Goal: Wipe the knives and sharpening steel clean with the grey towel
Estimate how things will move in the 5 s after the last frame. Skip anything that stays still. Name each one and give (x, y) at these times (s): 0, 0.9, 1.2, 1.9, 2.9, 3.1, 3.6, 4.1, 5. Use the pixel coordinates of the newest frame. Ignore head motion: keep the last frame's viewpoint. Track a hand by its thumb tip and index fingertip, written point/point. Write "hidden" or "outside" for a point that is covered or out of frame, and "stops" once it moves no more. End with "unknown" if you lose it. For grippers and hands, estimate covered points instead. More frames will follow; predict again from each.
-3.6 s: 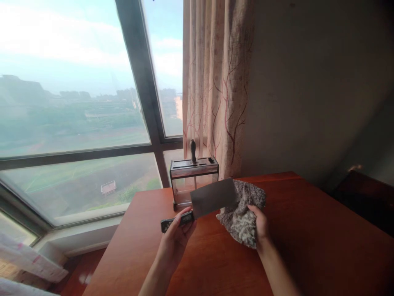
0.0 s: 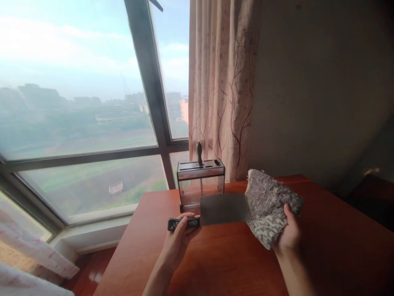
cleaver with black handle: (212, 210) (221, 213) (226, 216) (218, 225) (218, 230) (219, 236) (214, 220) (218, 224) (215, 223)
fluffy grey towel: (271, 207) (251, 202) (252, 210) (238, 211) (239, 221) (240, 229) (244, 216) (238, 217) (247, 223)
left hand: (188, 218)/(191, 217) (202, 229)/(206, 219) (207, 233)/(208, 227) (201, 228)/(202, 222) (197, 223)/(207, 229) (196, 222)/(210, 230) (187, 220)/(200, 222) (195, 222)/(207, 224) (190, 222)/(203, 224)
right hand: (282, 205)/(274, 197) (239, 213)/(241, 192) (251, 202)/(249, 192) (234, 234)/(222, 205) (229, 229)/(220, 211) (233, 231)/(220, 208) (242, 225)/(228, 196) (221, 235)/(218, 199) (226, 228)/(226, 207)

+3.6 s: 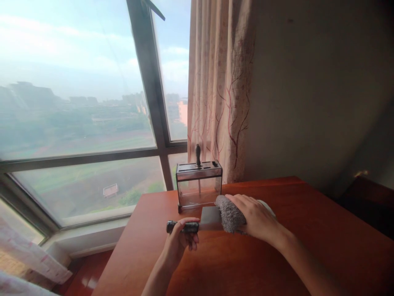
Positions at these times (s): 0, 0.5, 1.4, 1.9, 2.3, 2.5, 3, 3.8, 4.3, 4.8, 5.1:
cleaver with black handle: (211, 220) (215, 224) (213, 223) (213, 227) (212, 224) (212, 221) (212, 224) (211, 220) (212, 224) (209, 219) (206, 213)
fluffy grey towel: (240, 215) (235, 216) (243, 221) (224, 221) (239, 221) (247, 221) (233, 220) (250, 219) (235, 220) (252, 219) (254, 220)
left hand: (185, 220)/(198, 221) (193, 222)/(205, 224) (188, 222)/(200, 224) (190, 223)/(200, 227) (189, 223)/(200, 224) (188, 221)/(200, 224) (190, 222)/(202, 225) (187, 220)/(199, 222) (190, 221)/(202, 224) (183, 219)/(195, 221) (182, 217)/(193, 218)
right hand: (238, 224)/(225, 196) (219, 234)/(216, 199) (224, 226)/(223, 207) (204, 234)/(207, 208) (223, 228)/(222, 205) (231, 225)/(231, 208) (211, 224)/(219, 211) (230, 218)/(231, 205) (213, 221)/(219, 210) (236, 218)/(237, 209) (249, 199)/(242, 198)

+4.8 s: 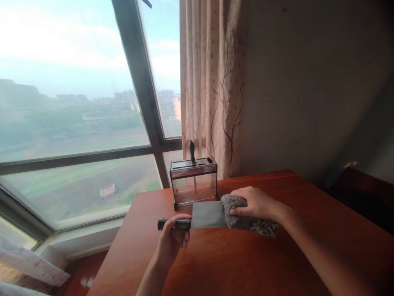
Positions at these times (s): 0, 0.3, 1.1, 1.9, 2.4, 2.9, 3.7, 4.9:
cleaver with black handle: (204, 215) (201, 210) (202, 208) (204, 209) (207, 204) (212, 206) (213, 205) (210, 203)
fluffy grey towel: (246, 214) (248, 215) (243, 222) (239, 211) (231, 208) (220, 215) (235, 206) (214, 213)
left hand: (178, 217)/(190, 218) (177, 215)/(188, 215) (180, 216)/(189, 216) (182, 217)/(192, 216) (185, 217)/(197, 215) (190, 222)/(197, 240) (192, 219)/(200, 226) (185, 216)/(195, 215)
right hand: (231, 214)/(231, 205) (244, 195)/(237, 193) (234, 206)/(233, 197) (243, 198)/(242, 195) (246, 200)/(235, 192) (230, 211)/(220, 205) (241, 205)/(235, 197) (222, 214)/(222, 205)

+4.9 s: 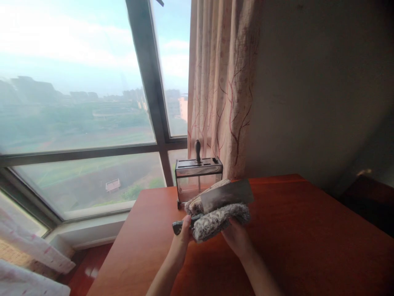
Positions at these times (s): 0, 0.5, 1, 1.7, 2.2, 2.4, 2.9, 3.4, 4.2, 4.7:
cleaver with black handle: (214, 204) (216, 205) (218, 205) (219, 205) (214, 204) (217, 204) (223, 201) (218, 203) (223, 202) (217, 203)
fluffy grey towel: (217, 214) (242, 206) (225, 212) (237, 207) (242, 205) (233, 208) (216, 215) (242, 206) (213, 217) (238, 206)
left hand: (189, 215)/(198, 215) (191, 214)/(198, 219) (198, 220)/(204, 229) (196, 215)/(199, 217) (183, 211)/(192, 216) (188, 212)/(194, 216) (198, 216)/(202, 210) (186, 212)/(195, 213) (194, 215)/(196, 203) (185, 212)/(183, 202)
right hand: (226, 216)/(226, 206) (251, 204)/(248, 198) (233, 209)/(226, 206) (245, 205)/(242, 200) (250, 204)/(247, 198) (242, 206)/(239, 200) (221, 215)/(217, 210) (252, 203)/(249, 197) (215, 219)/(215, 209) (248, 204)/(246, 197)

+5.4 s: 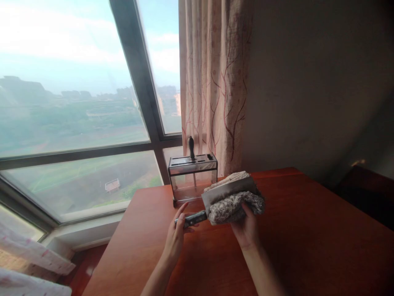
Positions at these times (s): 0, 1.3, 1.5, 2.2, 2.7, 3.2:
cleaver with black handle: (215, 199) (209, 199) (212, 201) (199, 203) (176, 211) (180, 221)
fluffy grey towel: (235, 201) (195, 212) (198, 212) (179, 214) (154, 220) (168, 222)
left hand: (184, 212)/(186, 203) (176, 209)/(177, 196) (173, 209)/(177, 198) (178, 216)/(180, 202) (150, 214)/(155, 203) (166, 211)/(172, 202)
right hand: (241, 200)/(239, 194) (219, 216)/(219, 198) (220, 209)/(220, 199) (209, 215)/(204, 204) (197, 231)/(193, 233) (197, 250)/(193, 251)

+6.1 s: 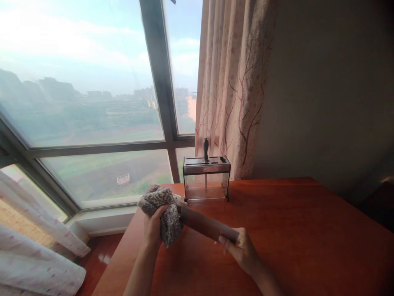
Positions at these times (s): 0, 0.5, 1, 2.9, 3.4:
cleaver with black handle: (193, 220) (203, 216) (194, 218) (194, 217) (203, 210)
fluffy grey towel: (164, 213) (166, 219) (171, 214) hidden (194, 226)
left hand: (168, 206)/(163, 202) (161, 214)/(162, 205) (167, 206)/(172, 198) unknown
right hand: (221, 237)/(220, 245) (233, 218)/(233, 225) (217, 232)/(214, 240) (217, 230)/(215, 248) (214, 232)/(212, 241)

